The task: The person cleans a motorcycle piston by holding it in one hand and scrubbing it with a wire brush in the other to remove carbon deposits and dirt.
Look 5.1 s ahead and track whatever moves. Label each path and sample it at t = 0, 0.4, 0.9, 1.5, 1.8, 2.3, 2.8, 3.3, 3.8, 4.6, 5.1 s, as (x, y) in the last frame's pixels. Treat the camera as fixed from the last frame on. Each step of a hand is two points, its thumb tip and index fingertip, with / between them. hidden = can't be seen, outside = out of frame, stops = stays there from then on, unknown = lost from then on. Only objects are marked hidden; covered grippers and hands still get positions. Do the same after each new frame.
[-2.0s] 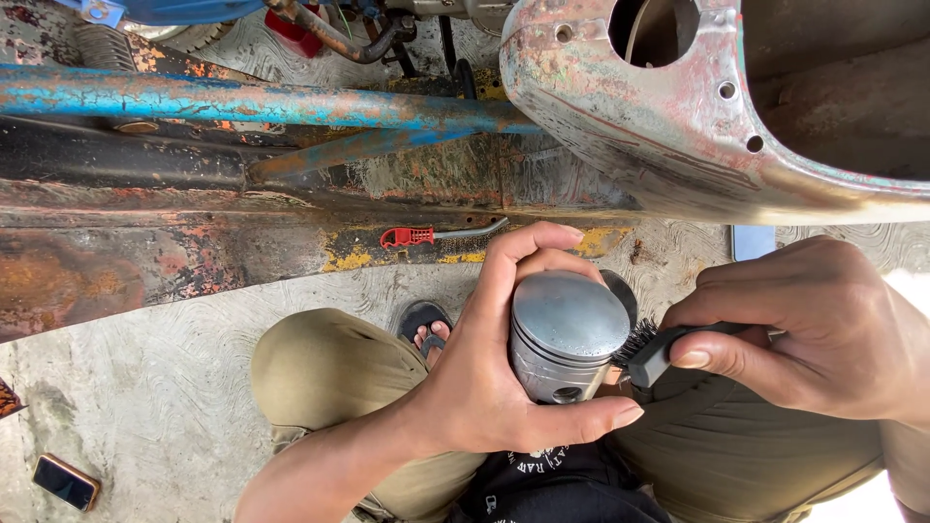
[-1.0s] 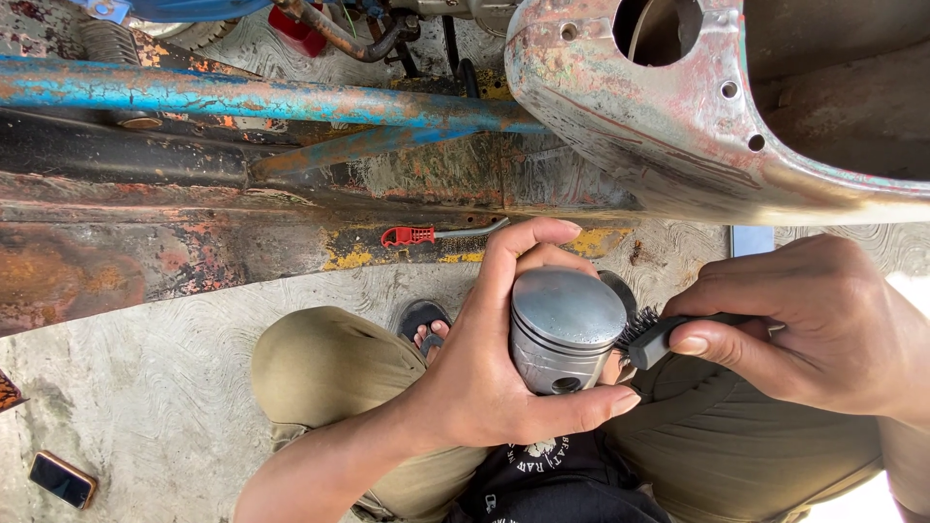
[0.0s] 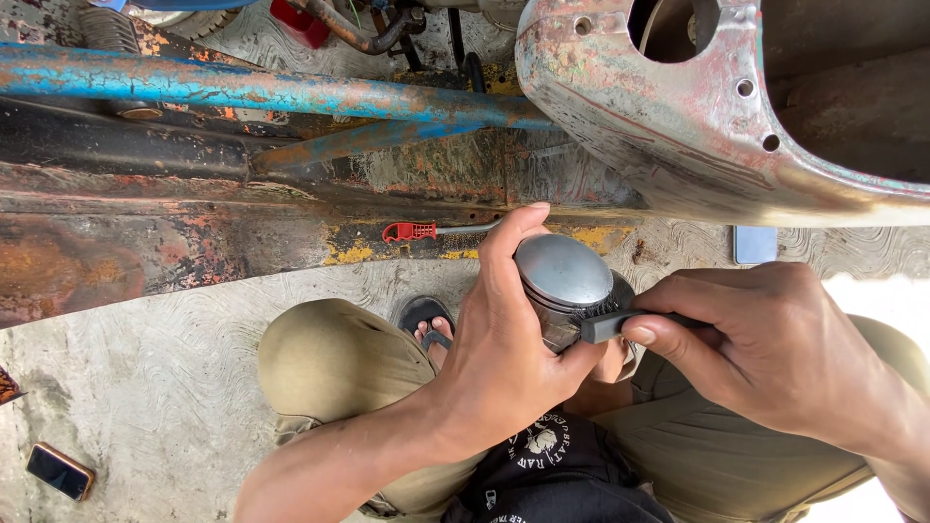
silver metal piston: (562, 288) (567, 314) (565, 322) (569, 300) (564, 310) (588, 324) (602, 330) (603, 343) (591, 341) (583, 341) (576, 326)
black-handled wire brush: (622, 323) (661, 319) (665, 318) (633, 340) (660, 313) (678, 373) (656, 398) (672, 384) (684, 356) (684, 331) (670, 331)
left hand: (610, 337)/(533, 210) (621, 356)/(559, 216) (616, 362)/(558, 220) (602, 353)/(541, 213) (615, 350)/(546, 210) (626, 370)/(568, 225) (629, 370)/(583, 263) (631, 380)/(592, 275) (630, 387)/(577, 247) (626, 394)/(573, 234) (618, 367)/(557, 225)
right hand: (639, 331)/(642, 330) (680, 325)/(683, 322) (681, 326)/(678, 318) (651, 351)/(656, 337) (678, 321)/(681, 312) (698, 386)/(678, 359) (675, 416)/(661, 366) (687, 406)/(668, 354) (697, 370)/(681, 335) (697, 343)/(690, 308) (688, 343)/(681, 312)

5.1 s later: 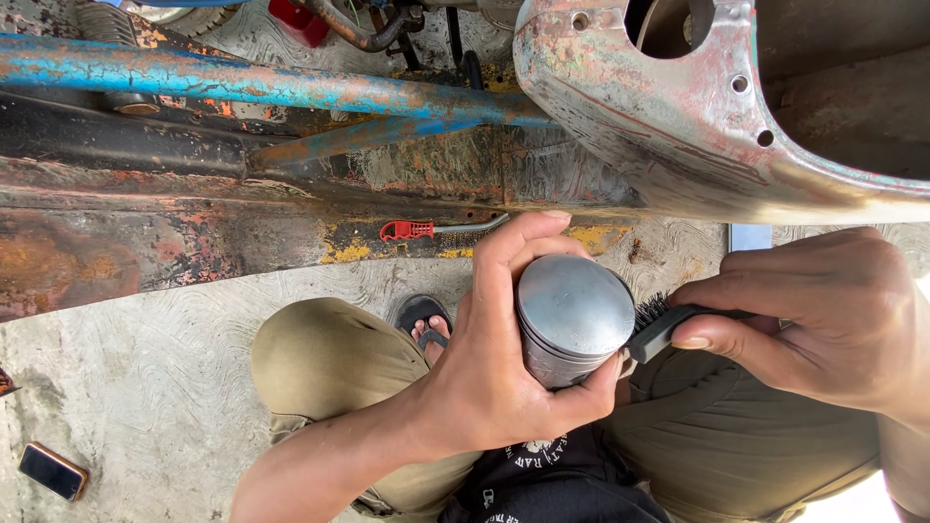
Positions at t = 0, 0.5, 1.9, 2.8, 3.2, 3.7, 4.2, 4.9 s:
silver metal piston: (573, 318) (568, 304) (591, 314) (590, 325) (586, 329) (581, 316) (579, 295) (582, 319)
black-handled wire brush: (666, 324) (648, 327) (644, 385) (657, 375) (677, 351) (660, 351) (625, 346) (674, 335)
left hand: (614, 359)/(553, 217) (604, 345)/(533, 221) (623, 346)/(559, 243) (617, 370)/(581, 260) (631, 369)/(557, 230) (610, 366)/(548, 224) (579, 313)/(546, 235) (629, 363)/(550, 222)
right hand: (683, 336)/(677, 306) (671, 341)/(659, 312) (653, 398)/(656, 357) (669, 393)/(667, 341) (688, 366)/(689, 315) (675, 368)/(671, 324) (635, 359)/(646, 327) (695, 346)/(679, 312)

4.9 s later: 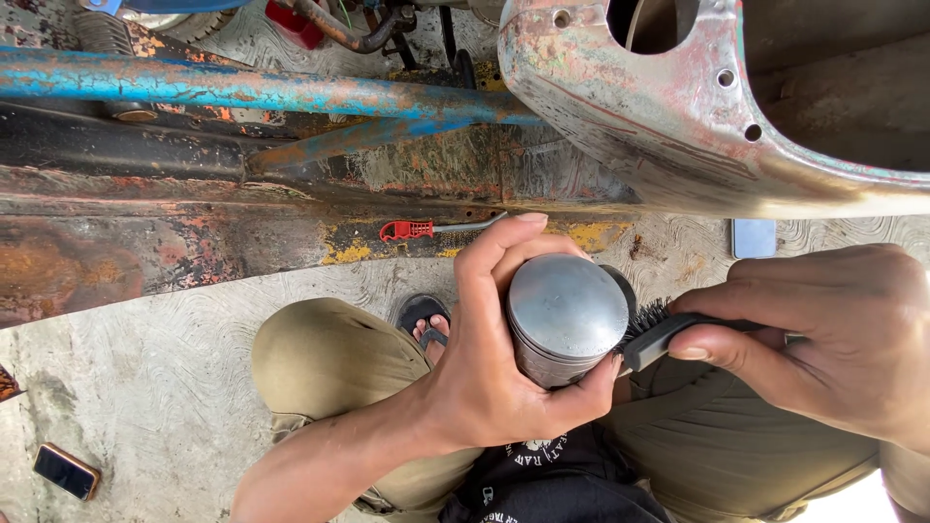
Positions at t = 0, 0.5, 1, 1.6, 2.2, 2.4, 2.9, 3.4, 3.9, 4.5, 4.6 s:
silver metal piston: (565, 318) (565, 290) (564, 309) (561, 290) (553, 293) (556, 290) (569, 308) (561, 319) (555, 286) (556, 294) (557, 303)
black-handled wire brush: (663, 333) (613, 339) (652, 339) (630, 328) (653, 306) (648, 328) (649, 344) (666, 324) (627, 319) (640, 318) (649, 321)
left hand: (614, 361)/(531, 222) (618, 348)/(529, 223) (606, 351)/(521, 222) (621, 339)/(514, 214) (606, 336)/(513, 191) (605, 334)/(516, 195) (606, 359)/(530, 217) (607, 358)/(530, 210) (597, 330)/(511, 204) (597, 334)/(511, 199) (603, 342)/(522, 200)
right hand: (682, 343)/(668, 309) (630, 353)/(634, 328) (674, 350)/(667, 318) (646, 343)/(648, 318) (672, 318)/(673, 294) (668, 340)/(652, 309) (670, 359)/(656, 331) (685, 337)/(672, 304) (647, 332)/(650, 308) (659, 332)/(655, 307) (667, 330)/(661, 304)

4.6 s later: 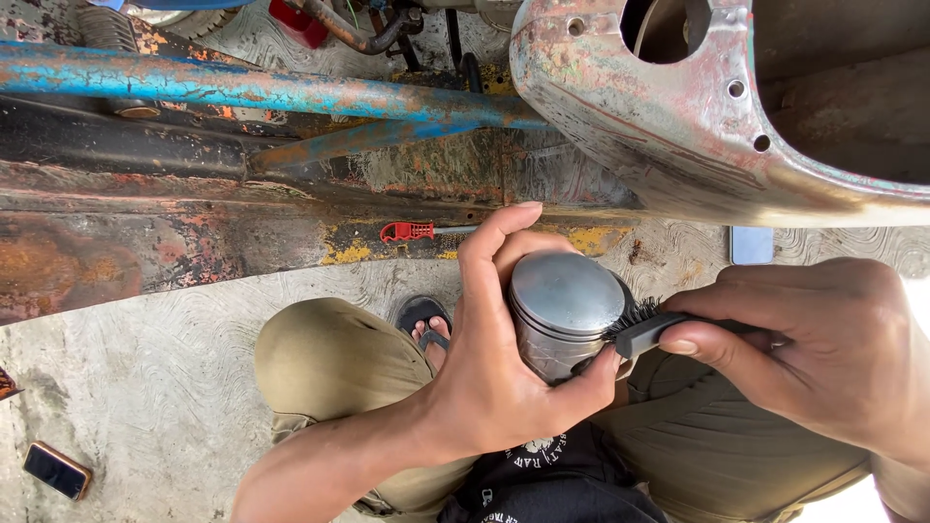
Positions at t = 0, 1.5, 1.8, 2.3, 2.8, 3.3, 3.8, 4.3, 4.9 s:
silver metal piston: (565, 311) (574, 291) (566, 297) (578, 307) (584, 316) (571, 304) (562, 308) (564, 308) (559, 319)
black-handled wire brush: (654, 328) (616, 344) (640, 338) (631, 383) (647, 374) (642, 352) (655, 334) (645, 342) (663, 326)
left hand: (610, 350)/(532, 208) (610, 317)/(527, 230) (615, 335)/(514, 214) (623, 360)/(536, 237) (597, 356)/(565, 251) (621, 350)/(524, 235) (608, 342)/(509, 233) (628, 348)/(512, 225) (616, 351)/(509, 227)
right hand: (672, 338)/(666, 312) (631, 358)/(634, 332) (663, 352)/(654, 319) (655, 403)/(641, 357) (670, 386)/(654, 349) (659, 365)/(656, 329) (677, 346)/(667, 312) (666, 357)/(654, 314) (683, 340)/(670, 299)

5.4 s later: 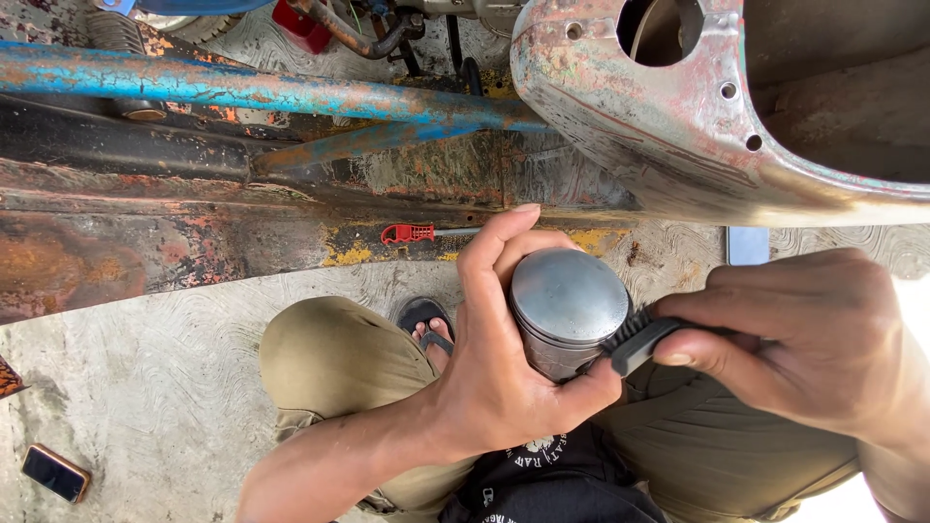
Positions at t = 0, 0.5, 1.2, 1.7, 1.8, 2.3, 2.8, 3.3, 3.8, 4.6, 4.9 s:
silver metal piston: (567, 311) (569, 316) (572, 327) (564, 330) (567, 327) (565, 333) (563, 335) (564, 336) (576, 332) (565, 336) (563, 337)
black-handled wire brush: (648, 336) (660, 328) (664, 332) (669, 315) (663, 330) (666, 325) (667, 326) (668, 339) (666, 355) (664, 307) (666, 308)
left hand: (611, 353)/(526, 212) (619, 355)/(533, 210) (621, 373)/(561, 219) (614, 382)/(558, 220) (614, 373)/(562, 215) (613, 384)/(563, 223) (606, 397)/(575, 229) (606, 397)/(572, 230) (615, 389)/(576, 228) (615, 383)/(573, 236) (611, 394)/(571, 237)
right hand: (669, 351)/(655, 317) (679, 343)/(666, 306) (684, 349)/(665, 312) (686, 326)/(670, 300) (683, 345)/(665, 312) (687, 338)/(669, 303) (689, 337)/(664, 307) (690, 348)/(663, 315) (686, 374)/(660, 328) (685, 315)/(667, 293) (687, 319)/(667, 296)

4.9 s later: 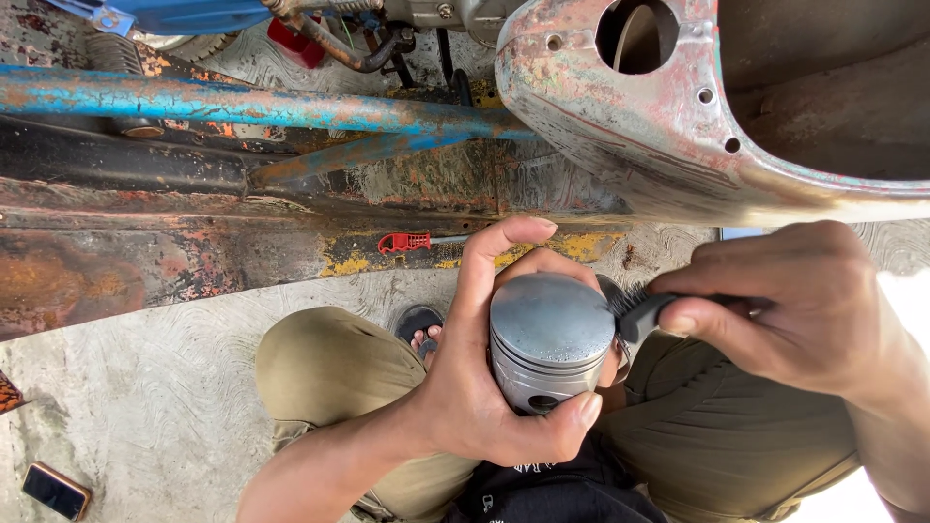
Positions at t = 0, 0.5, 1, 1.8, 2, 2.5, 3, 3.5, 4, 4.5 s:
silver metal piston: (549, 340) (548, 341) (545, 340) (546, 326) (548, 320) (548, 315) stops
black-handled wire brush: (652, 309) (656, 325) (649, 307) (645, 344) (650, 312) (640, 326) (636, 296) (636, 300) (634, 297) (632, 325)
left hand: (597, 394)/(554, 242) (594, 402)/(551, 237) (593, 401)/(544, 236) (598, 369)/(527, 225) (600, 354)/(525, 221) (598, 354)/(523, 217) (596, 345)/(518, 212) (597, 347)/(515, 216) (594, 344)/(519, 213) (596, 352)/(515, 212)
right hand: (672, 320)/(653, 298) (675, 332)/(652, 304) (669, 312)/(653, 295) (668, 356)/(645, 331) (669, 321)/(655, 303) (661, 336)/(647, 310) (649, 304)/(642, 287) (651, 310)/(643, 289) (650, 302)/(640, 288) (648, 340)/(635, 310)

